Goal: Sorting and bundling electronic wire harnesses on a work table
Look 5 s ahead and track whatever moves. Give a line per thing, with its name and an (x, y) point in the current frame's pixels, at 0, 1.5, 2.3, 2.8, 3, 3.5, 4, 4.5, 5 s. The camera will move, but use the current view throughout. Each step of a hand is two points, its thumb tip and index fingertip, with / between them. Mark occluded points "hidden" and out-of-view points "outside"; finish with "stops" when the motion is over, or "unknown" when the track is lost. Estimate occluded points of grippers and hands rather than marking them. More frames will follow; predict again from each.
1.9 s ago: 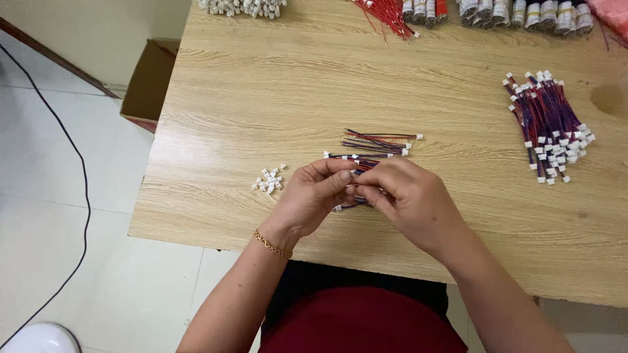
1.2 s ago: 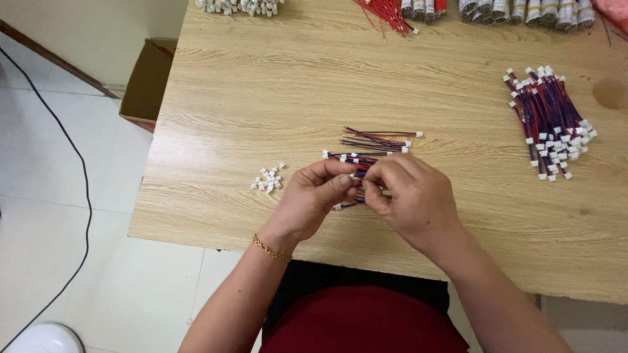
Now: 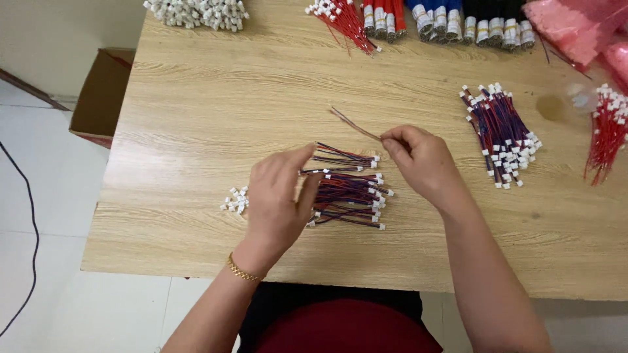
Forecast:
red and blue wire harness: (359, 128) (329, 190) (332, 184) (332, 184) (330, 186) (322, 190) (321, 188) (324, 191) (324, 192)
left hand: (317, 173)/(313, 147) (315, 193)/(318, 180) (322, 184)/(325, 182) (320, 185)/(323, 177) (319, 183)/(323, 180) (312, 189)/(315, 181) (308, 185)/(318, 184) (317, 186)/(320, 186) (320, 187)/(325, 189)
right hand: (388, 144)/(384, 139) (339, 195)/(336, 193) (336, 187)/(334, 187) (339, 189)/(337, 187) (337, 191)/(334, 189) (327, 192)/(323, 187) (326, 192)/(325, 194) (327, 198)/(327, 198) (328, 196)/(330, 196)

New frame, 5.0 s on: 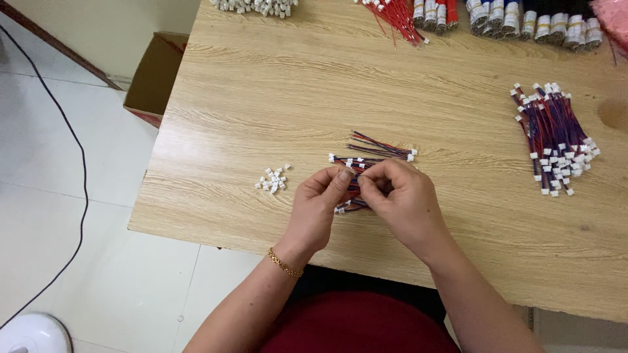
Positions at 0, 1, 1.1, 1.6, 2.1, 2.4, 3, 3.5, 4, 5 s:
red and blue wire harness: (359, 176) (355, 187) (357, 187) (365, 188) (370, 191) (369, 190) (366, 186) (364, 190) (365, 191) (363, 186)
left hand: (354, 171)/(359, 173) (286, 173)/(285, 161) (290, 169)/(289, 163) (348, 184)/(345, 175) (355, 187)/(360, 178) (361, 188)/(364, 184) (353, 187)/(357, 179) (349, 188)/(355, 180) (354, 190)/(358, 183) (357, 185)/(360, 179)
right hand: (362, 180)/(364, 180) (354, 189)/(355, 187) (355, 188)/(356, 187) (368, 191)/(369, 190) (373, 194)/(372, 196) (369, 194)/(372, 196) (369, 190)/(368, 192) (366, 196)/(365, 194) (368, 197)/(371, 197) (365, 190)/(363, 192)

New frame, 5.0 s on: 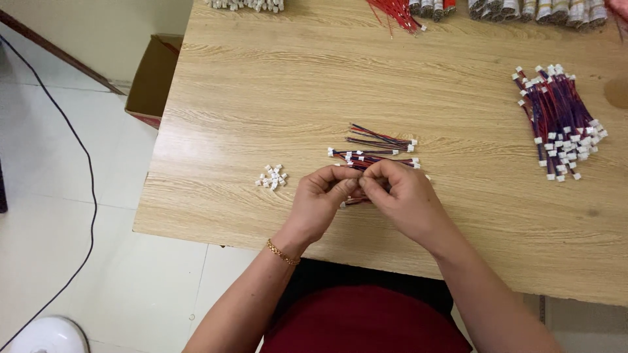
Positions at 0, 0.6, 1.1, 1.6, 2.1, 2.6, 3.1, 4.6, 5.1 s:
red and blue wire harness: hidden hidden hidden hidden (376, 137) (380, 131) (411, 141) (363, 179) (365, 170)
left hand: (356, 179)/(359, 173) (350, 174)/(355, 167) (350, 176)/(355, 169) (347, 182)/(351, 175) (340, 176)/(346, 166) (342, 178)/(347, 165) (408, 146)/(409, 131) (354, 182)/(358, 183) (350, 170)/(352, 166)
right hand: (363, 184)/(362, 186) (361, 185)/(364, 183) (365, 181)/(367, 185) (373, 179)/(371, 174) (411, 151)/(410, 142) (406, 148)/(408, 140) (417, 149)/(423, 141) (367, 186)/(364, 183) (372, 175)/(369, 174)

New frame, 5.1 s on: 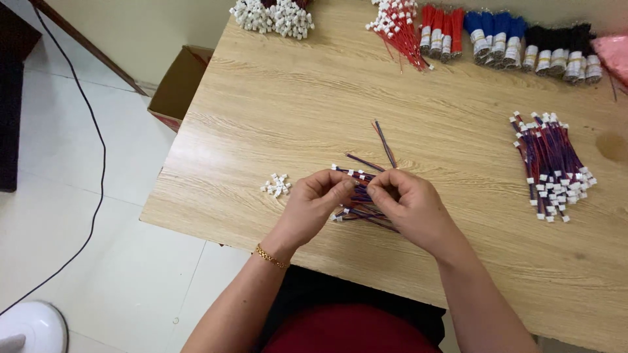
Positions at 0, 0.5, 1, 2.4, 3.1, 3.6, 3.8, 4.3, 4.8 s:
red and blue wire harness: (365, 186) (365, 186) (370, 203) (366, 190) (361, 193) stops
left hand: (351, 184)/(354, 181) (352, 184)/(357, 184) (325, 190)/(320, 173) (345, 177)/(355, 170) (345, 182)/(354, 179) (346, 183)/(355, 178) (347, 183)/(355, 177) (346, 185)/(353, 181) (351, 187)/(356, 183)
right hand: (371, 191)/(368, 190) (371, 189)/(368, 187) (372, 204)/(371, 210) (368, 197)/(369, 197) (365, 198)/(366, 199) (366, 200)/(366, 202) (367, 198)/(370, 200) (367, 198)/(370, 200) (363, 197)/(365, 199)

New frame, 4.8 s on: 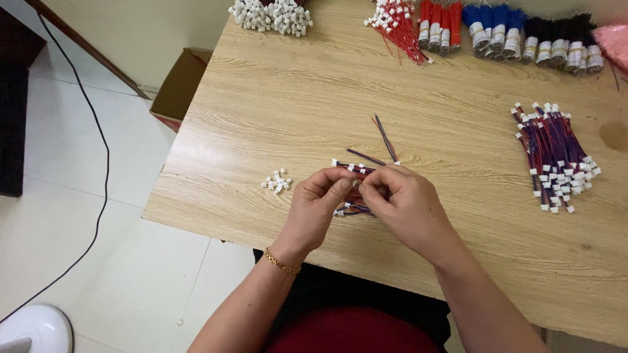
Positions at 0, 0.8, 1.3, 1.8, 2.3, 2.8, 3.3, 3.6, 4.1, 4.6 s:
red and blue wire harness: (386, 139) (386, 139) (386, 139) (386, 139) (386, 138) (384, 160) (390, 173) (382, 172) (366, 180) (365, 178)
left hand: (350, 179)/(355, 175) (345, 171)/(351, 165) (345, 173)/(351, 169) (346, 180)/(348, 175) (336, 192)/(340, 184) (376, 172)/(377, 134) (356, 179)/(361, 181) (346, 179)/(353, 181) (360, 185)/(362, 185) (357, 179)/(357, 178)
right hand: (362, 188)/(364, 190) (361, 188)/(362, 186) (367, 182)/(370, 186) (369, 182)/(369, 181) (397, 163)/(405, 160) (395, 166)/(398, 161) (423, 175)/(429, 168) (424, 161)/(425, 145) (369, 185)/(368, 185) (374, 184)/(372, 182)

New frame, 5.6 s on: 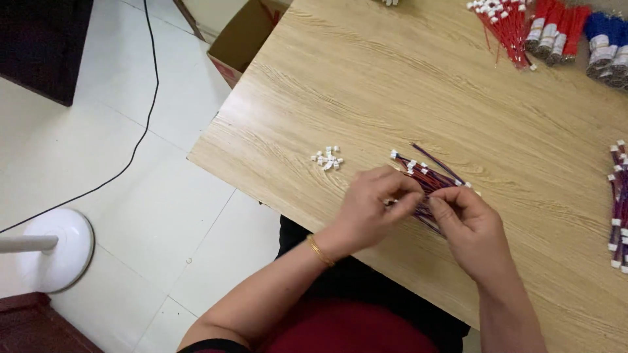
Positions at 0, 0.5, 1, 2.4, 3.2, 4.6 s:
small white plastic connector: hidden hidden (379, 151) hidden (421, 181) hidden
left hand: (422, 194)/(419, 194) (335, 148)/(338, 143) (378, 152)/(377, 146) (414, 188)/(422, 184) (417, 173)/(424, 172) (393, 182)/(400, 177)
right hand: (435, 203)/(431, 202) (435, 199)/(433, 198) (433, 202)/(432, 200) (428, 199)/(431, 204) (436, 195)/(439, 193) (471, 189)/(473, 182)

